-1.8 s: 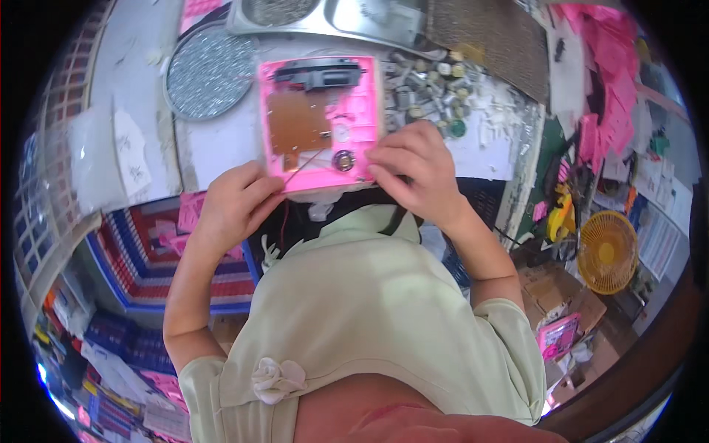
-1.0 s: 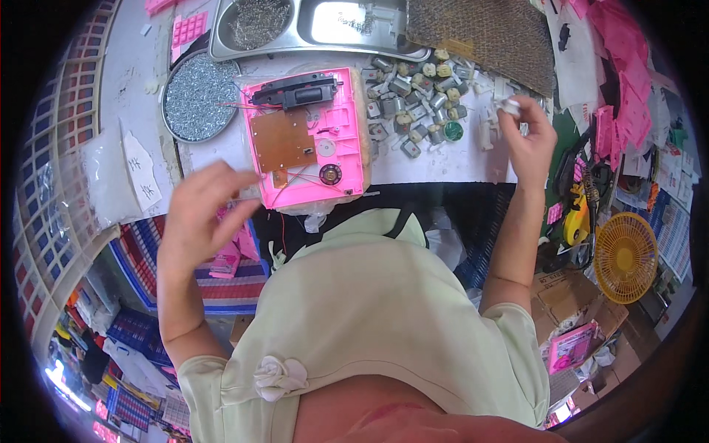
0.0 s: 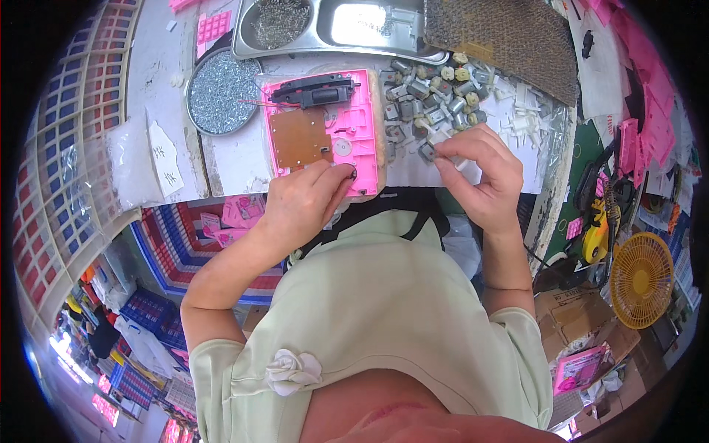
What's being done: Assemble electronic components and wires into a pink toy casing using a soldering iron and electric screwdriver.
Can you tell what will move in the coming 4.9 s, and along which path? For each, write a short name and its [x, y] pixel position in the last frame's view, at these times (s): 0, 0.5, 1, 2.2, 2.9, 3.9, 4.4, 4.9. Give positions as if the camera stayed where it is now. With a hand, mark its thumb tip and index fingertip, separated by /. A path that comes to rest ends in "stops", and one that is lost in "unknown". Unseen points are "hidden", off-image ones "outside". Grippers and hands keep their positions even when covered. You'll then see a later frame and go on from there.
white plastic latch with stem: [445, 157] [446, 159] [453, 156] [431, 105] [392, 132] [448, 90] [372, 122] [439, 140]
small metal spring: hidden hidden hidden [365, 72] [362, 134] [351, 123] [346, 118] [407, 145]
left hand: [347, 184]/[348, 171] [350, 185]/[339, 172] [360, 6]/[362, 1] [346, 79]/[362, 71] [349, 143]/[356, 127] [357, 17]/[324, 22] [339, 125]/[343, 115] [361, 152]/[364, 137]
right hand: [439, 160]/[443, 151] [439, 163]/[442, 152] [445, 160]/[450, 146] [418, 127]/[432, 94] [385, 151]/[381, 120] [419, 89]/[424, 67] [381, 147]/[369, 106] [446, 156]/[434, 121]

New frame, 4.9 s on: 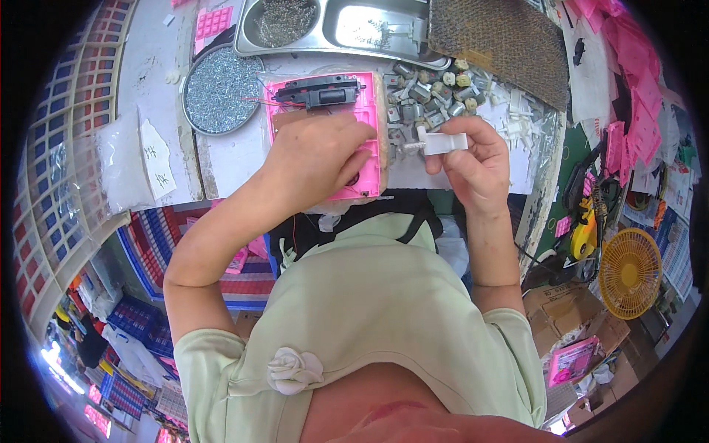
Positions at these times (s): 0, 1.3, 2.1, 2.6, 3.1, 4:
white plastic latch with stem: [443, 143] [428, 144] [375, 153] [360, 150] stops
small metal spring: [412, 147] [397, 137] hidden hidden hidden hidden
left hand: [363, 153]/[367, 138] [359, 147]/[353, 137] [322, 157]/[322, 147] [317, 180]/[327, 168] [323, 177]/[329, 165] [316, 170]/[318, 163]
right hand: [450, 158]/[439, 125] [430, 157]/[429, 130] [389, 165]/[382, 143] [377, 159]/[370, 144] [371, 162]/[364, 148] [482, 124]/[484, 118]

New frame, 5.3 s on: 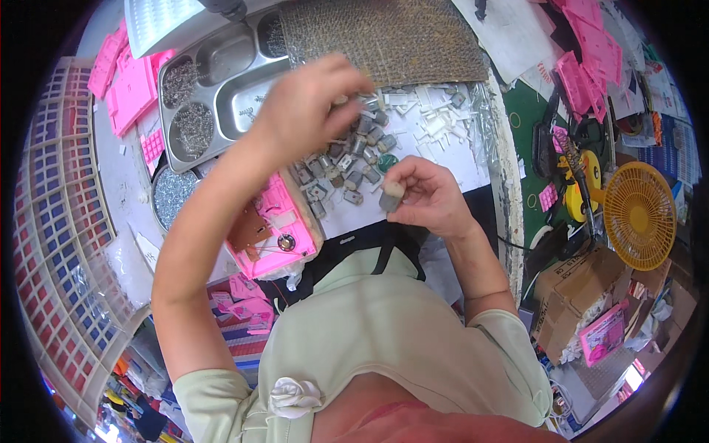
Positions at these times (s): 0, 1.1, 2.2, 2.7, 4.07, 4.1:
small silver motor: [391, 196] [403, 157] [319, 230] [312, 247] [287, 187] [287, 187]
left hand: [356, 104]/[363, 89] [285, 222]/[288, 213] [309, 252]/[292, 230] [300, 255]/[288, 252] [235, 209]/[222, 194] [235, 210]/[225, 197]
right hand: [387, 219]/[377, 175] [407, 169]/[399, 143] [320, 249]/[303, 216] [318, 259]/[304, 234] [294, 197]/[285, 181] [294, 197]/[285, 180]

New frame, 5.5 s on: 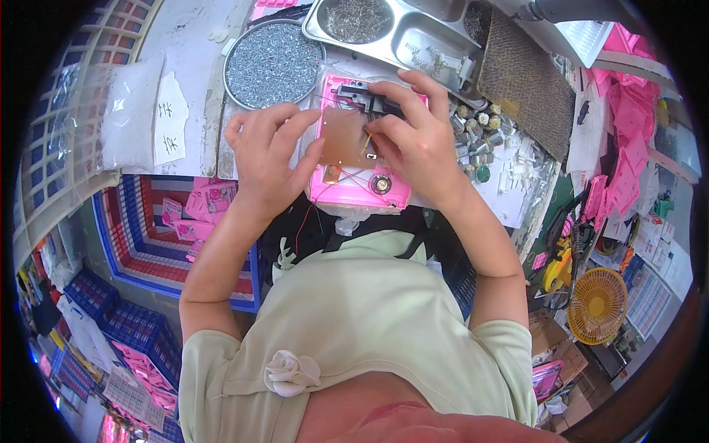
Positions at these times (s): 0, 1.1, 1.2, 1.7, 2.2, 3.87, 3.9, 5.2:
black soldering iron: [580, 244] [580, 244] [580, 244] [580, 244] [574, 256] [477, 204] [477, 204] [487, 206]
left hand: [315, 138]/[315, 119] [394, 130]/[394, 127] [391, 133]/[390, 128] [377, 137]/[381, 135] [384, 142]/[384, 137] stops
right hand: [378, 133]/[381, 126] [408, 147]/[419, 144] [405, 146]/[415, 141] [420, 169]/[434, 159] [574, 272]/[568, 267] [428, 201]/[452, 194] [428, 202]/[450, 195] [436, 205]/[462, 197]

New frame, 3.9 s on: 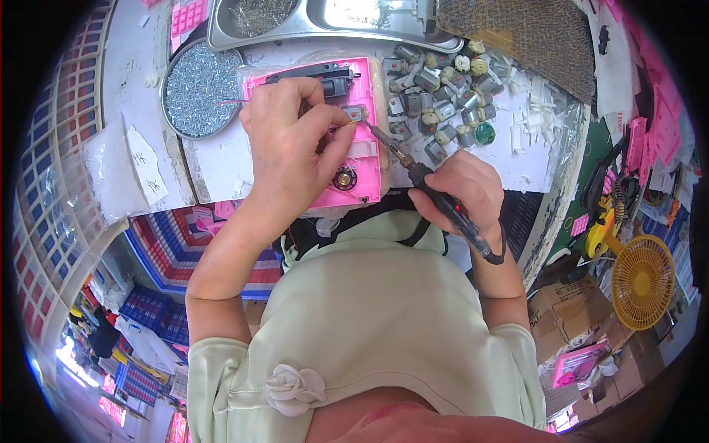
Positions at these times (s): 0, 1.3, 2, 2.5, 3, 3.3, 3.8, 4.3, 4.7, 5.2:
black soldering iron: [441, 199] [466, 204] [488, 201] [492, 202] [491, 200] [487, 200] [476, 196] [475, 194] [477, 193] [469, 192]
right hand: [411, 185]/[430, 176] [421, 187]/[446, 176] [424, 185]/[450, 173] [423, 184]/[450, 173] [423, 182]/[448, 173] [420, 184]/[444, 174] [414, 185]/[434, 171] [413, 184]/[438, 173] [415, 184]/[440, 172] [413, 184]/[433, 170]

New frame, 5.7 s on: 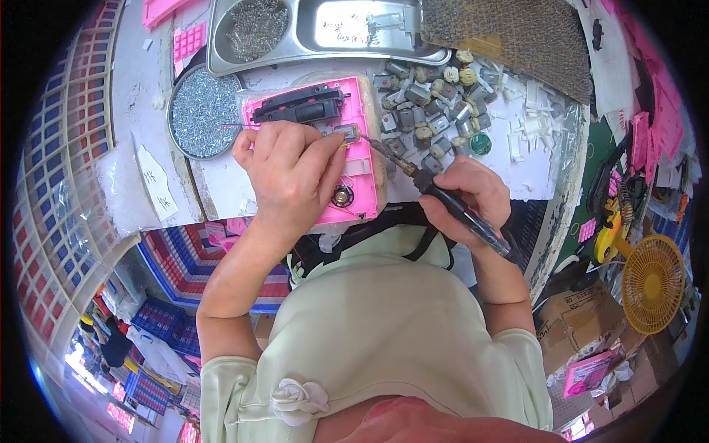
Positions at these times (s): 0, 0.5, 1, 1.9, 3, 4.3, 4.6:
black soldering iron: [446, 199] [450, 201] [450, 201] [442, 192] [444, 204] [397, 143] [353, 133]
left hand: [337, 150]/[338, 141] [338, 151]/[337, 140] [334, 153]/[338, 135] [337, 140]/[335, 136] [342, 144]/[340, 130] [296, 130]/[293, 122] [300, 133]/[299, 122]
right hand: [417, 195]/[439, 177] [419, 196]/[444, 178] [421, 195]/[445, 179] [410, 187]/[433, 170] [414, 194]/[438, 179] [347, 143]/[357, 94] [304, 129]/[295, 79]

